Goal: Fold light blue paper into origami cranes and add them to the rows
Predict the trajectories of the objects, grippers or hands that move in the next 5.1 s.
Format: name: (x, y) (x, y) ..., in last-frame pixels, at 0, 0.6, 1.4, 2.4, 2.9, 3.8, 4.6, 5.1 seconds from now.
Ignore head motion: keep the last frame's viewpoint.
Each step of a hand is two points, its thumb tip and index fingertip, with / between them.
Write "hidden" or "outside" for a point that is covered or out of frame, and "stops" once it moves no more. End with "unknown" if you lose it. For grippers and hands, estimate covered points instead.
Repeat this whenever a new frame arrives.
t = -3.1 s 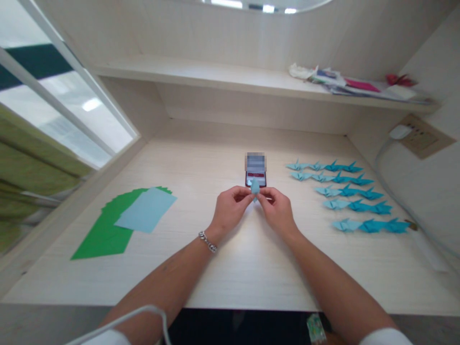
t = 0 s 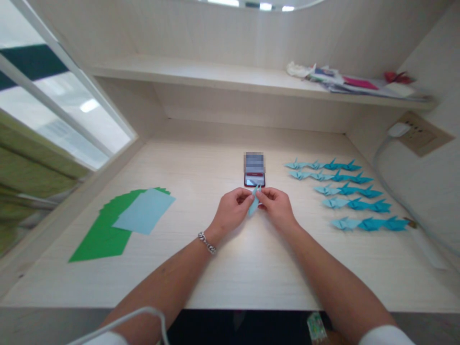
light blue origami paper crane: (254, 201) (255, 202) (254, 206) (256, 207) (259, 198) (254, 192) (254, 197) (253, 200)
left hand: (255, 197)/(256, 197) (258, 200)/(256, 200) (260, 201)/(257, 205) (262, 204)/(257, 206) (261, 204)/(258, 209) (252, 194)/(246, 188) (255, 199)/(253, 196) (254, 201)/(254, 197)
right hand: (256, 193)/(256, 194) (257, 193)/(256, 192) (257, 195)/(260, 190) (261, 191)/(265, 188) (263, 190)/(267, 183) (256, 195)/(257, 194) (254, 199)/(256, 197) (256, 202)/(256, 198)

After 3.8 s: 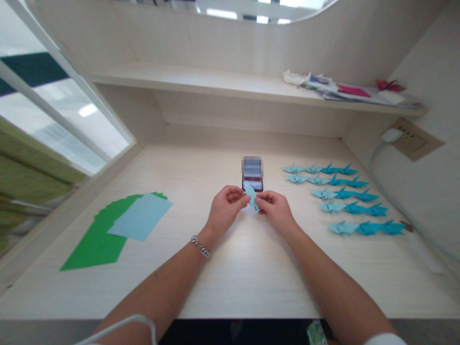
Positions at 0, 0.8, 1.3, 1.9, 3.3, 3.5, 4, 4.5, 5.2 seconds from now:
light blue origami paper crane: (252, 196) (251, 201) (251, 205) (252, 204) (251, 206) (250, 205) (249, 198) (250, 200) (251, 210)
left hand: (249, 198)/(243, 193) (252, 203)/(251, 201) (251, 205)/(251, 202) (251, 207)/(252, 203) (253, 209)/(245, 205) (252, 209)/(244, 202) (251, 201)/(246, 196) (251, 204)/(251, 201) (250, 205)/(249, 202)

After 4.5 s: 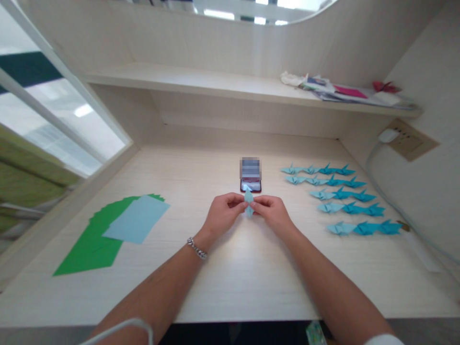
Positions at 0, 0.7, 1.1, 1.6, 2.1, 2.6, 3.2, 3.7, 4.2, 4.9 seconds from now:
light blue origami paper crane: (249, 201) (249, 212) (249, 210) (249, 214) (251, 215) (252, 202) (249, 204) (248, 200) (246, 196) (248, 195)
left hand: (249, 206)/(249, 203) (248, 206)/(248, 204) (248, 206)/(250, 202) (249, 207)/(248, 203) (250, 209)/(248, 204) (256, 208)/(255, 211) (249, 207)/(249, 214) (243, 200)/(243, 201) (248, 203)/(246, 198) (248, 202)/(248, 196)
right hand: (250, 205)/(248, 203) (254, 207)/(252, 202) (251, 207)/(253, 204) (250, 208)/(255, 205) (251, 208)/(256, 205) (256, 198)/(263, 198) (252, 201)/(251, 203) (254, 198)/(253, 198) (250, 205)/(248, 199) (251, 206)/(253, 197)

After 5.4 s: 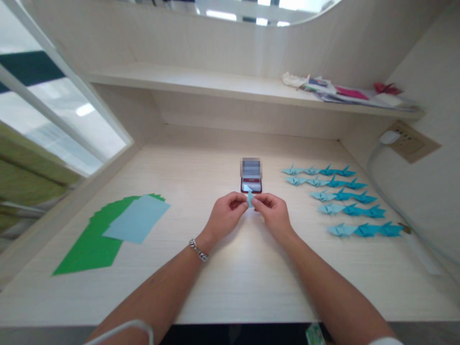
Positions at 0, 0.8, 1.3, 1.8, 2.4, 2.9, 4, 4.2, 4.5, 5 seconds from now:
light blue origami paper crane: (250, 199) (250, 200) (251, 203) (252, 211) (251, 206) (247, 199) (250, 203) (249, 203) (250, 205) (249, 207)
left hand: (250, 205)/(251, 203) (251, 204)/(249, 205) (251, 206)/(246, 201) (254, 209)/(247, 204) (253, 210)/(244, 203) (249, 203)/(244, 193) (250, 202)/(252, 202) (250, 202)/(252, 203) (250, 203)/(251, 206) (250, 205)/(252, 207)
right hand: (253, 201)/(252, 199) (252, 202)/(253, 199) (252, 203)/(257, 198) (252, 204)/(258, 196) (251, 204)/(255, 196) (248, 207)/(250, 212) (253, 203)/(254, 198) (254, 203)/(252, 197) (253, 203)/(251, 197) (253, 204)/(251, 201)

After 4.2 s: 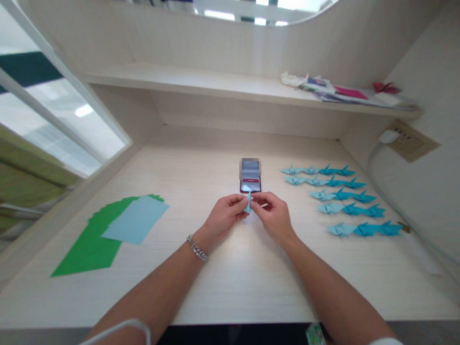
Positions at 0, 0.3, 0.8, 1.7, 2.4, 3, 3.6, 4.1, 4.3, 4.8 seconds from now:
right hand: (253, 203)/(251, 197) (252, 204)/(250, 197) (252, 204)/(250, 201) (255, 206)/(250, 207) (256, 204)/(249, 203) (256, 204)/(248, 202) (253, 203)/(251, 205) stops

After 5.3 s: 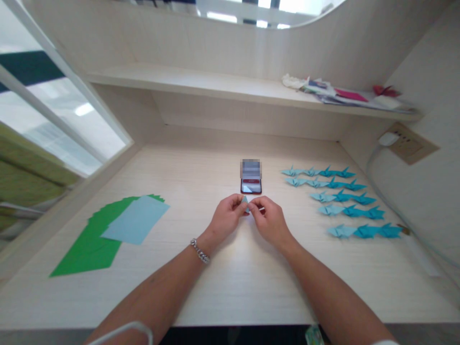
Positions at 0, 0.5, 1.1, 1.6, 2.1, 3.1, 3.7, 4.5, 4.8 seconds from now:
left hand: (252, 204)/(250, 208) (252, 205)/(248, 201) (251, 203)/(249, 207) (249, 202)/(246, 202) (248, 203)/(243, 193) (249, 205)/(248, 206) (251, 204)/(249, 212) stops
right hand: (252, 206)/(249, 207) (254, 202)/(253, 205) (252, 204)/(250, 207) (256, 205)/(253, 206) (257, 203)/(259, 194) (253, 207)/(252, 212) (253, 202)/(255, 209) stops

